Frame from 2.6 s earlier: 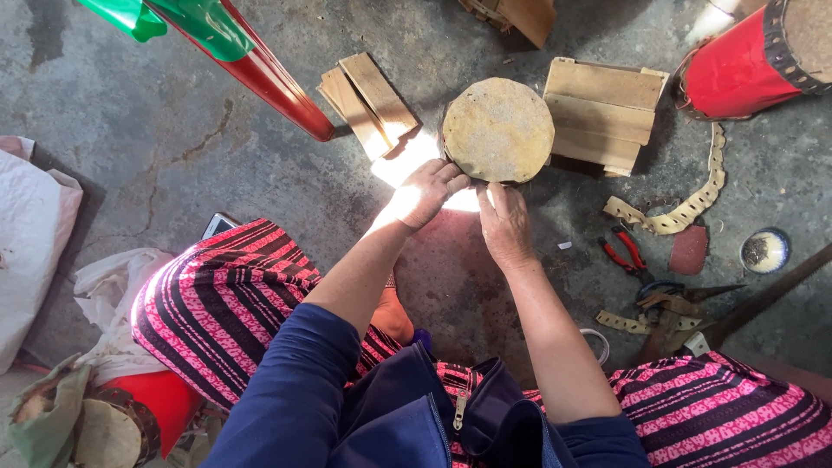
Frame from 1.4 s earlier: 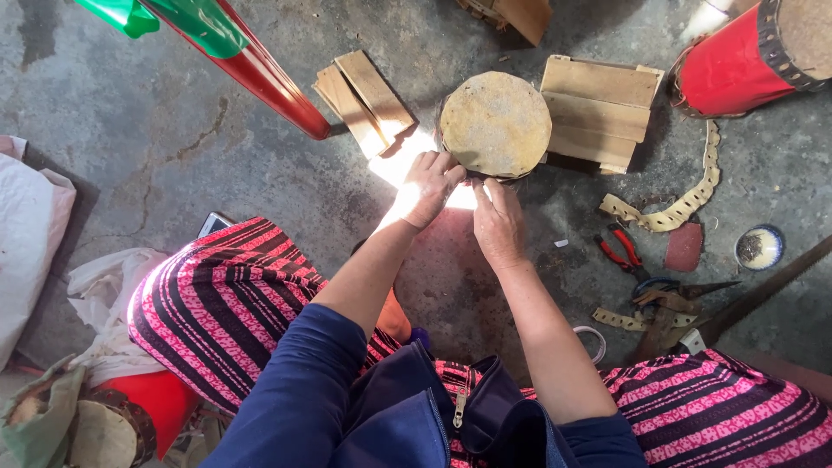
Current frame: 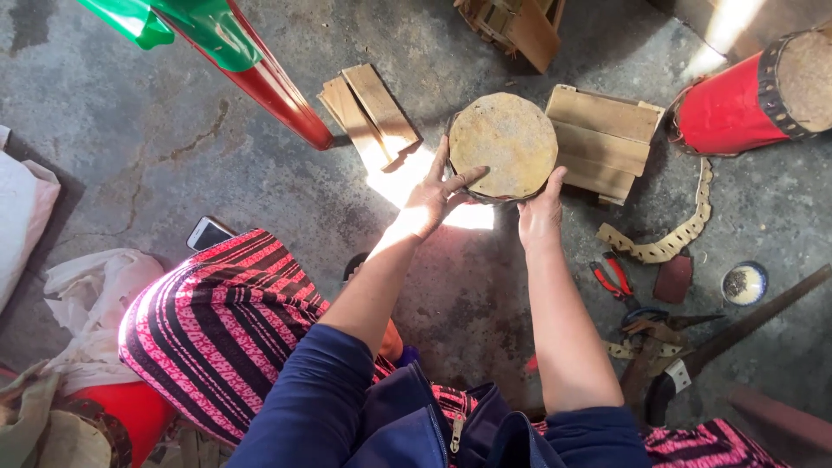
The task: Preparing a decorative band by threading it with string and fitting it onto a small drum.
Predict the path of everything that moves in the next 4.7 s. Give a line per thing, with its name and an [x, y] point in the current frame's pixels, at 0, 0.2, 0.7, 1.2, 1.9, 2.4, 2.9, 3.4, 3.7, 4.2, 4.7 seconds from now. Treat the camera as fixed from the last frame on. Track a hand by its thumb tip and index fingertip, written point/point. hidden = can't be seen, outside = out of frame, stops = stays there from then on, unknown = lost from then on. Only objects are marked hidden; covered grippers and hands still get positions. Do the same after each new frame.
small red drum with hide top: [502, 147] [498, 143] [532, 214] [551, 283] [558, 274] [571, 274] [560, 277] stops
dark perforated band: [494, 199] [492, 196] [532, 221] [524, 255] [521, 244] [536, 241] [527, 245] [521, 245] [523, 242] [533, 243] [531, 239]
left hand: [473, 199]/[487, 168] [473, 196]/[486, 164] [512, 229]/[504, 195] [509, 269]/[495, 256] [503, 262]/[498, 249] [511, 267]/[510, 250] [509, 266]/[498, 253] [498, 268]/[486, 260] [497, 264]/[486, 258] [501, 269]/[499, 257] [498, 262]/[495, 254]
right hand: [569, 159]/[547, 163] [565, 153]/[540, 152] [601, 177]/[588, 180] [548, 211]/[551, 226] [512, 287]/[537, 245] [518, 281]/[538, 243] [507, 280]/[529, 242] [498, 287]/[524, 249] [498, 283]/[523, 250] [502, 280]/[532, 251] [506, 277]/[528, 250]

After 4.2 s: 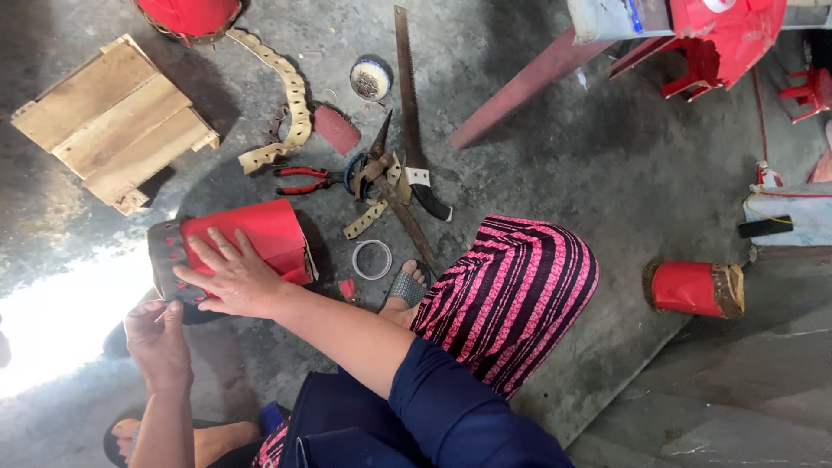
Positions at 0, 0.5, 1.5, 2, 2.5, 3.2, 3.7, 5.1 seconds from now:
dark perforated band: [170, 260] [167, 259] [178, 258] [181, 257] [178, 260] [175, 246] [177, 242] [157, 259]
wooden-handled hammer: [399, 208] [399, 208] [386, 189] [389, 190] [259, 222] [240, 279] [238, 279] [371, 199]
left hand: [176, 308]/[159, 306] [171, 305]/[159, 304] [174, 278]/[164, 283] [175, 279]/[164, 283] [176, 283]/[167, 285] [174, 281]/[172, 282] [177, 283]/[176, 284] [200, 296]/[147, 298]
right hand: [203, 306]/[179, 265] [200, 302]/[177, 268] [384, 190]/[400, 174] [396, 212]/[406, 194] [266, 242]/[275, 233] [240, 293]/[251, 266] [239, 290]/[252, 264] [380, 212]/[394, 199]

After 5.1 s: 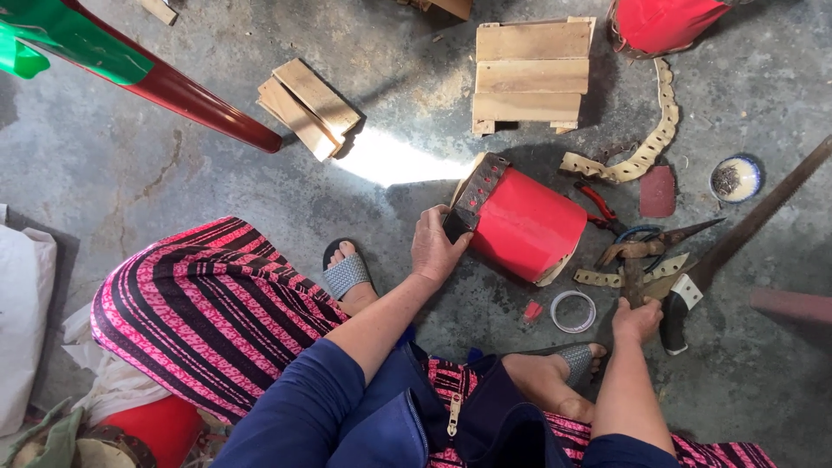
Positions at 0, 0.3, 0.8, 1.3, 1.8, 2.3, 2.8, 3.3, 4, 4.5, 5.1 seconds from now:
small red drum with hide top: [517, 220] [520, 219] [521, 217] [520, 219] [518, 217] [520, 218] [520, 219] [521, 218] [525, 220] [521, 220] [535, 230]
dark perforated band: [476, 194] [479, 192] [478, 191] [480, 194] [479, 196] [480, 198] [481, 199] [483, 198] [487, 197] [489, 199] [494, 203]
wooden-handled hammer: [633, 283] [634, 285] [634, 283] [616, 293] stops
left hand: [471, 238]/[447, 211] [469, 240]/[449, 217] [468, 237]/[449, 216] [464, 231]/[451, 222] [464, 233]/[455, 230] [457, 223]/[450, 224] [458, 220]/[449, 222] [464, 219]/[454, 210] [473, 221]/[472, 212] [475, 220]/[474, 215] [480, 223]/[479, 208]
right hand: [623, 298]/[647, 300] [622, 299]/[646, 302] [624, 297]/[649, 300] [600, 217]/[598, 206] [489, 197]/[494, 201] [494, 196]/[495, 203] [490, 200]/[492, 207] [492, 207]/[492, 212] [481, 219]/[499, 214] [528, 214]/[538, 209] [593, 223]/[590, 228]

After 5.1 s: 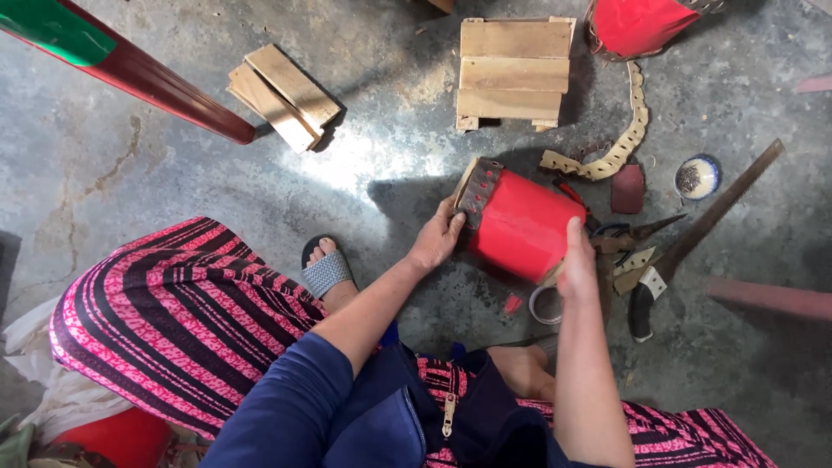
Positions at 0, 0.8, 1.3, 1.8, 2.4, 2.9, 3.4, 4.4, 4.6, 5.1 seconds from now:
left hand: [464, 214]/[462, 198] [462, 222]/[460, 205] [462, 220]/[460, 206] [467, 223]/[459, 206] [470, 220]/[459, 213] [462, 216]/[459, 213] [456, 215]/[450, 193] [460, 222]/[448, 218] [460, 220]/[449, 216] [460, 220]/[452, 206]
right hand: [574, 214]/[570, 218] [555, 231]/[561, 228] [552, 230]/[557, 230] [547, 230]/[553, 229] [546, 230]/[553, 231] [545, 230]/[553, 229] [549, 223]/[558, 223] [549, 222]/[558, 220] [548, 224]/[558, 222] [538, 221]/[561, 203]

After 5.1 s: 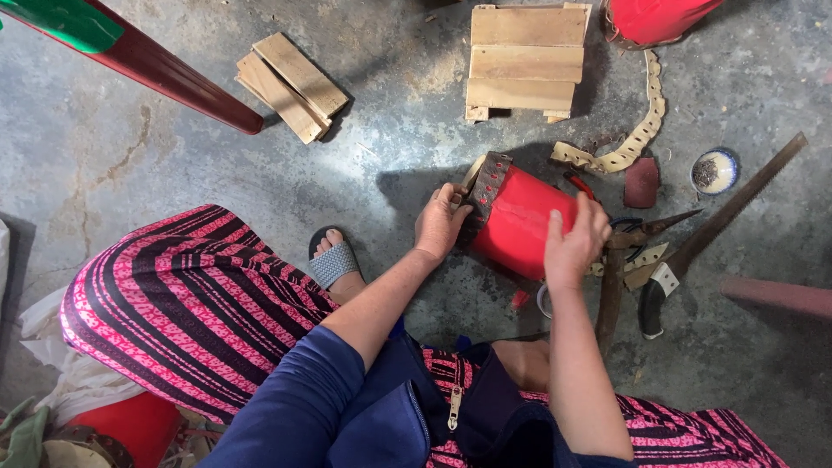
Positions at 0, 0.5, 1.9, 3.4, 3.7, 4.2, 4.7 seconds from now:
right hand: [551, 213]/[576, 194] [489, 210]/[492, 200] [497, 205]/[496, 201] [590, 216]/[592, 215] [531, 215]/[543, 202] [478, 235]/[492, 225] [483, 226]/[498, 219]

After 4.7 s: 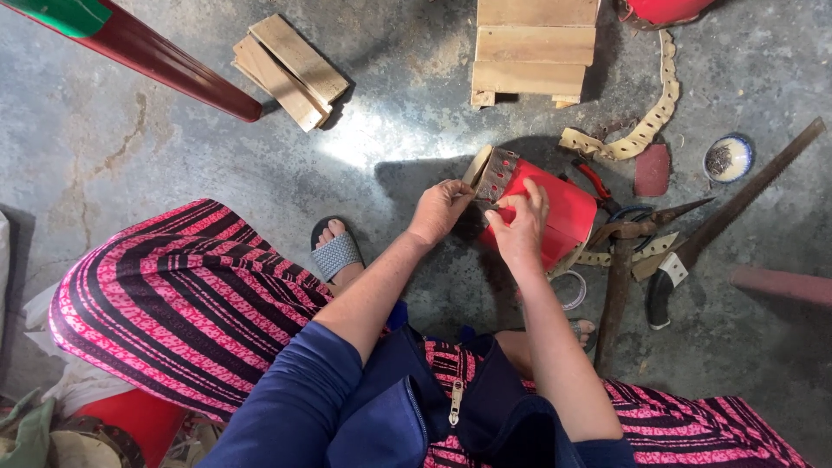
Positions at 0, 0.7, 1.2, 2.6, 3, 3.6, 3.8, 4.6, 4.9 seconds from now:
small red drum with hide top: [530, 209] [532, 210] [532, 205] [465, 143] [470, 151] [465, 155] [470, 151] stops
dark perforated band: [493, 181] [494, 178] [494, 171] [420, 114] [424, 123] [418, 126] [423, 126] [428, 125] [430, 118]
left hand: [469, 199]/[471, 196] [476, 200]/[467, 172] [475, 196]/[475, 176] [404, 130]/[406, 115] [413, 130]/[402, 115] [423, 170]/[412, 122] [417, 168]/[413, 138] [418, 153]/[407, 141] [420, 150]/[408, 132]
right hand: [486, 215]/[501, 207] [485, 214]/[489, 210] [488, 213]/[489, 199] [509, 128]/[522, 129] [523, 132]/[539, 136] [487, 158]/[503, 131] [446, 147]/[433, 116] [455, 154]/[432, 127] [454, 154]/[432, 129]

